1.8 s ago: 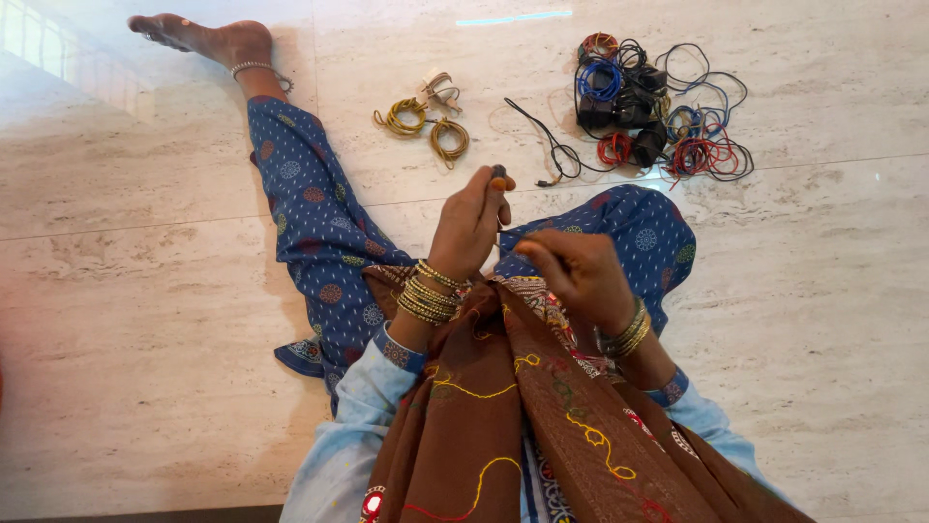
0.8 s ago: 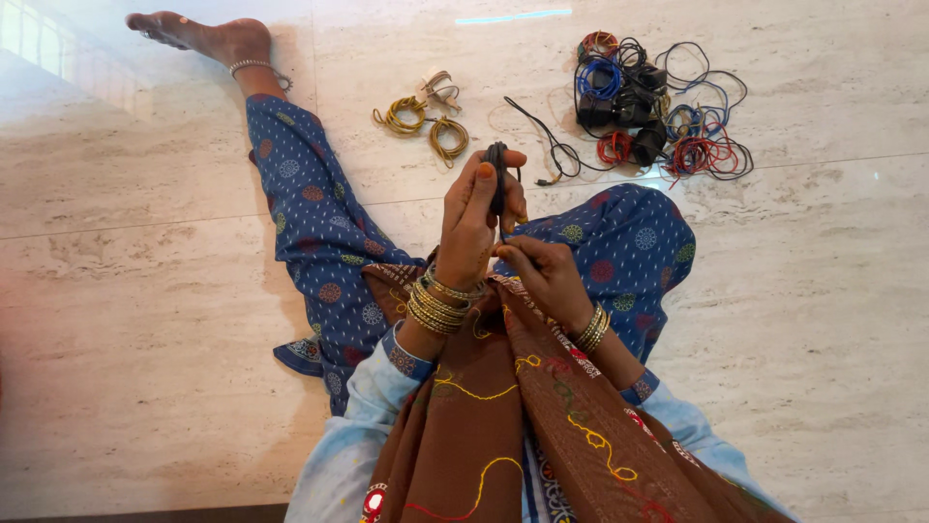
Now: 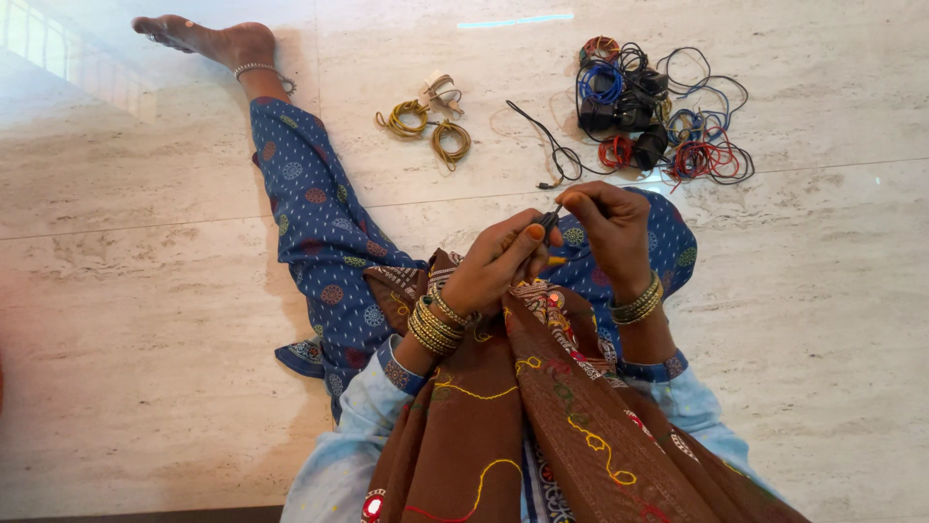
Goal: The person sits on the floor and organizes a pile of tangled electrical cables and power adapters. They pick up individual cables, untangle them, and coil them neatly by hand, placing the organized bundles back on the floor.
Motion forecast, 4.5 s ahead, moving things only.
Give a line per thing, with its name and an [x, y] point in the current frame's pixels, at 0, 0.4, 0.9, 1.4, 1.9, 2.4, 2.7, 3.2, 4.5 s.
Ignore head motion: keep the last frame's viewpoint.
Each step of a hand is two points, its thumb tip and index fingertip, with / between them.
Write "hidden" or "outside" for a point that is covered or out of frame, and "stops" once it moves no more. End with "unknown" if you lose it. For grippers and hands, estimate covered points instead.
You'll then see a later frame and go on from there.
black cable with yellow plugs: [544, 227] [504, 189] [541, 209] [549, 236] [542, 256] [543, 257] [553, 258] [563, 259] [555, 262]
left hand: [537, 228]/[556, 245] [488, 181]/[520, 185] [540, 215]/[548, 213] [554, 251]/[569, 247] [566, 269]/[560, 261] [556, 261]/[555, 251] [557, 259]/[548, 243] [558, 246]/[547, 235] [565, 257]/[558, 238]
right hand: [570, 195]/[564, 198] [505, 258]/[498, 261] [554, 230]/[561, 213] [563, 235]/[572, 207] [565, 237]/[598, 219] [564, 250]/[563, 219] [559, 263]/[555, 223] [569, 251]/[571, 227] [572, 224]/[573, 207]

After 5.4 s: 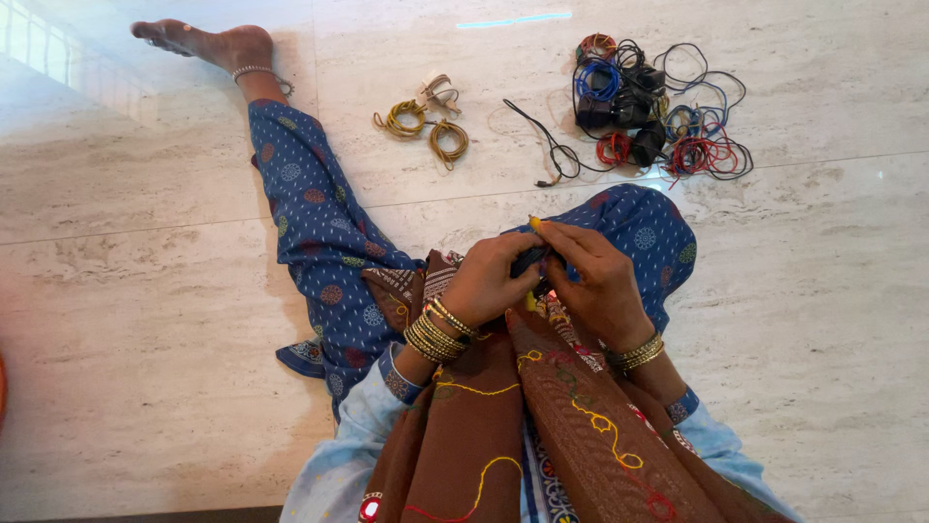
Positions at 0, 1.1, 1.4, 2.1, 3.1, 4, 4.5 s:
black cable with yellow plugs: [534, 263] [545, 255] [550, 253] [547, 242] [512, 245] [432, 177] [429, 133]
left hand: [541, 269]/[545, 241] [540, 251]/[547, 222] [541, 254]/[551, 227] [525, 230]/[540, 246] [494, 241]/[501, 228] [427, 162]/[423, 159] [437, 150]/[424, 153]
right hand: [550, 260]/[542, 224] [565, 247]/[566, 228] [578, 234]/[575, 218] [580, 233]/[578, 223] [538, 240]/[528, 220] [445, 168]/[445, 149] [478, 199]/[480, 186]

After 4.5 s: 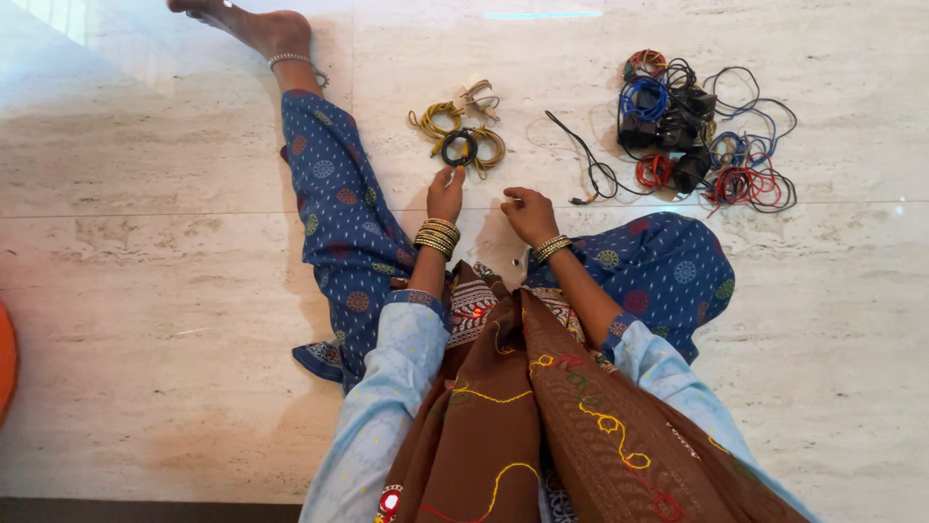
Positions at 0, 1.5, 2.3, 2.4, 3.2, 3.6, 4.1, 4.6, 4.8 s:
black power adapter with cord: [678, 131] [678, 131] [582, 191] [581, 198] [555, 207] [550, 209] [550, 209] [540, 208] [531, 213]
left hand: [466, 151]/[451, 152] [573, 239]/[565, 225] [551, 187]/[569, 193] [556, 198]/[566, 186] [557, 221]/[552, 189] [549, 215]/[547, 188] [553, 211]/[552, 191] [547, 220]/[543, 195] [534, 209]/[528, 195]
right hand: [502, 202]/[505, 190] [623, 130]/[626, 108] [578, 207]/[598, 179] [577, 212]/[588, 191] [564, 218]/[571, 206] [564, 211]/[564, 203] [568, 212]/[572, 194] [560, 216]/[563, 201] [551, 221]/[555, 216]

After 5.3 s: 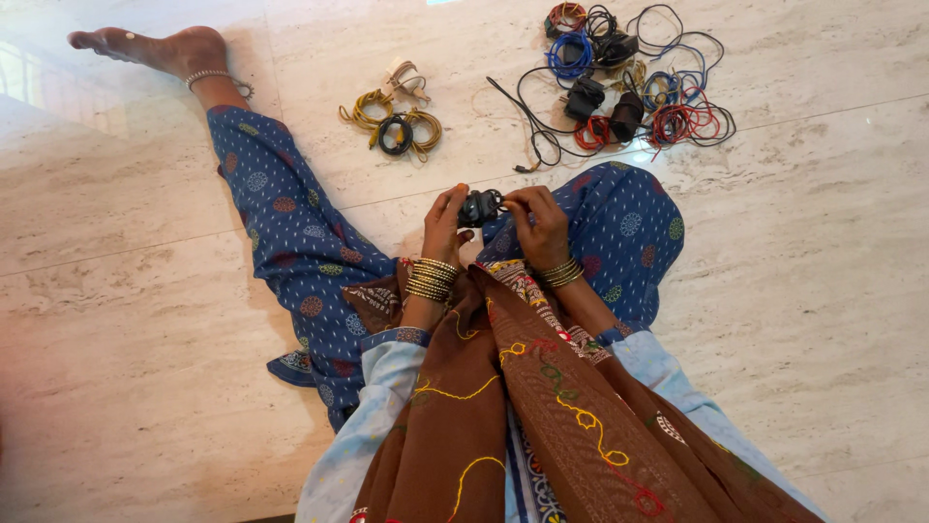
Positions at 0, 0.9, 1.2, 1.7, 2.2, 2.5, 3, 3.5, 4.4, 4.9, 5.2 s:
black power adapter with cord: [478, 208] [458, 198] [414, 194] [323, 215] [324, 221] [498, 238] [515, 242] [505, 238] [502, 237] [516, 252] [509, 247]
left hand: [462, 191]/[466, 189] [440, 182]/[448, 189] [388, 185]/[410, 185] [284, 212]/[323, 202] [287, 208]/[313, 200] [513, 226]/[520, 194] [535, 250]/[541, 220] [528, 244]/[529, 231] [530, 239]/[527, 230] [544, 246]/[551, 233] [533, 241]/[535, 241]
right hand: [510, 202]/[511, 195] [552, 181]/[547, 181] [596, 172]/[587, 172] [689, 161]/[679, 163] [694, 175]/[687, 175] [613, 182]/[604, 176] [588, 197]/[572, 185] [563, 226]/[559, 217] [573, 227]/[573, 200] [573, 227]/[574, 223] [569, 226]/[570, 220]

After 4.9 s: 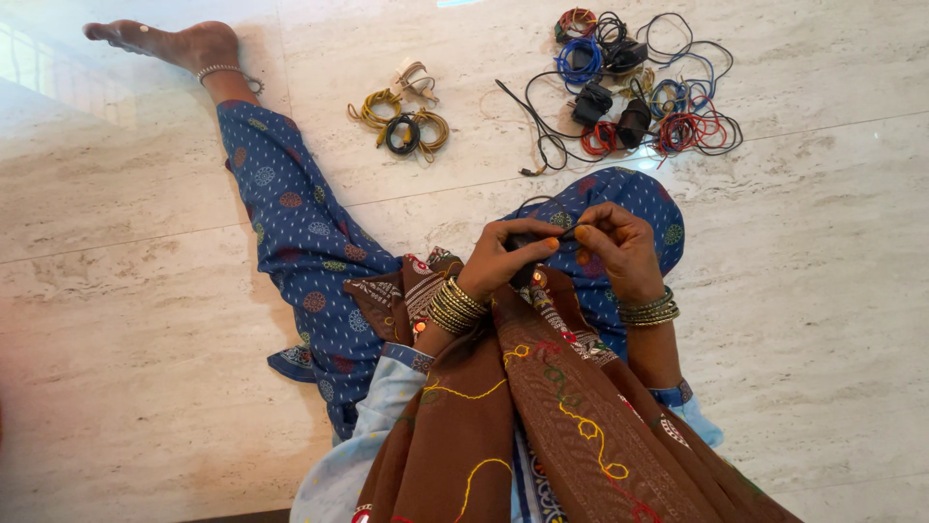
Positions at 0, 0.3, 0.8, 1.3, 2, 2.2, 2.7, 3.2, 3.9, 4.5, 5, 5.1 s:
black power adapter with cord: [523, 253] [516, 248] [490, 223] [514, 226] [471, 210] [459, 194] [383, 186] [300, 194] [449, 257] [419, 257] [304, 246] [316, 248]
left hand: [552, 247]/[559, 235] [540, 242]/[542, 242] [487, 199]/[492, 186] [507, 203]/[521, 184] [458, 193]/[468, 180] [433, 185]/[444, 169] [352, 182]/[359, 159] [260, 203]/[267, 175] [468, 243]/[476, 184] [425, 217]/[433, 237] [268, 207]/[288, 217] [288, 204]/[304, 205]
right hand: [581, 229]/[582, 225] [577, 228]/[578, 222] [647, 194]/[669, 167] [508, 263]/[527, 198] [573, 218]/[591, 218] [626, 197]/[630, 206] [624, 203]/[626, 199] [644, 210]/[651, 207] [598, 230]/[599, 225] [584, 239]/[581, 233] [637, 226]/[634, 220] [641, 218]/[641, 211]

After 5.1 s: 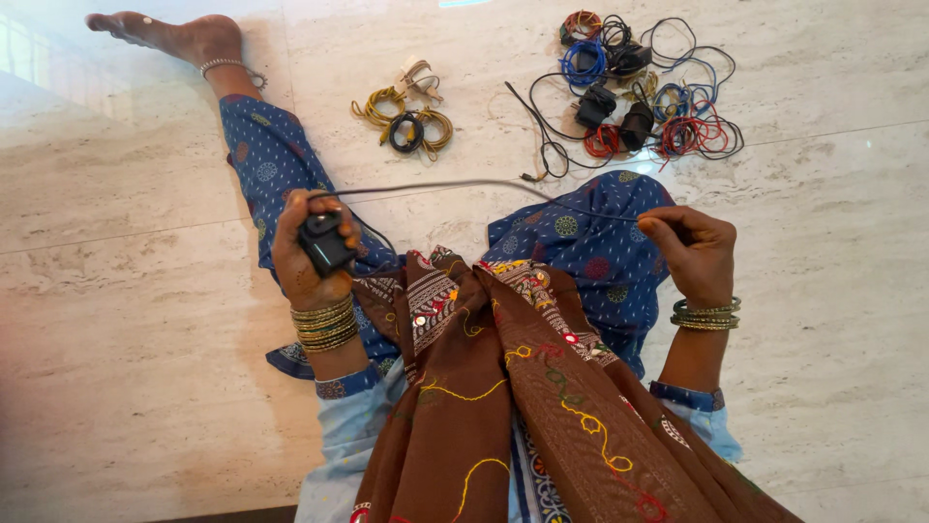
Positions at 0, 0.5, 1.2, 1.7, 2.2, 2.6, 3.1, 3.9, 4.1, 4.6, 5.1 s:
black power adapter with cord: [325, 244] [524, 265] [427, 237] [458, 236] [503, 228] [535, 224] [552, 226] [546, 241] [579, 275] [548, 220] [543, 234]
left hand: [299, 200]/[315, 201] [549, 273]/[553, 242] [414, 189]/[421, 179] [449, 196]/[465, 180] [483, 203]/[506, 189] [518, 237]/[519, 198] [537, 247]/[542, 204] [547, 263]/[548, 218] [556, 279]/[576, 246] [536, 234]/[533, 191] [542, 252]/[536, 204]
right hand: [647, 223]/[648, 217] [562, 253]/[562, 246] [610, 222]/[600, 218] [756, 196]/[796, 180] [541, 255]/[532, 224] [579, 230]/[567, 217] [586, 213]/[573, 205] [561, 263]/[565, 250] [582, 252]/[584, 245] [548, 244]/[543, 242] [558, 261]/[564, 250]

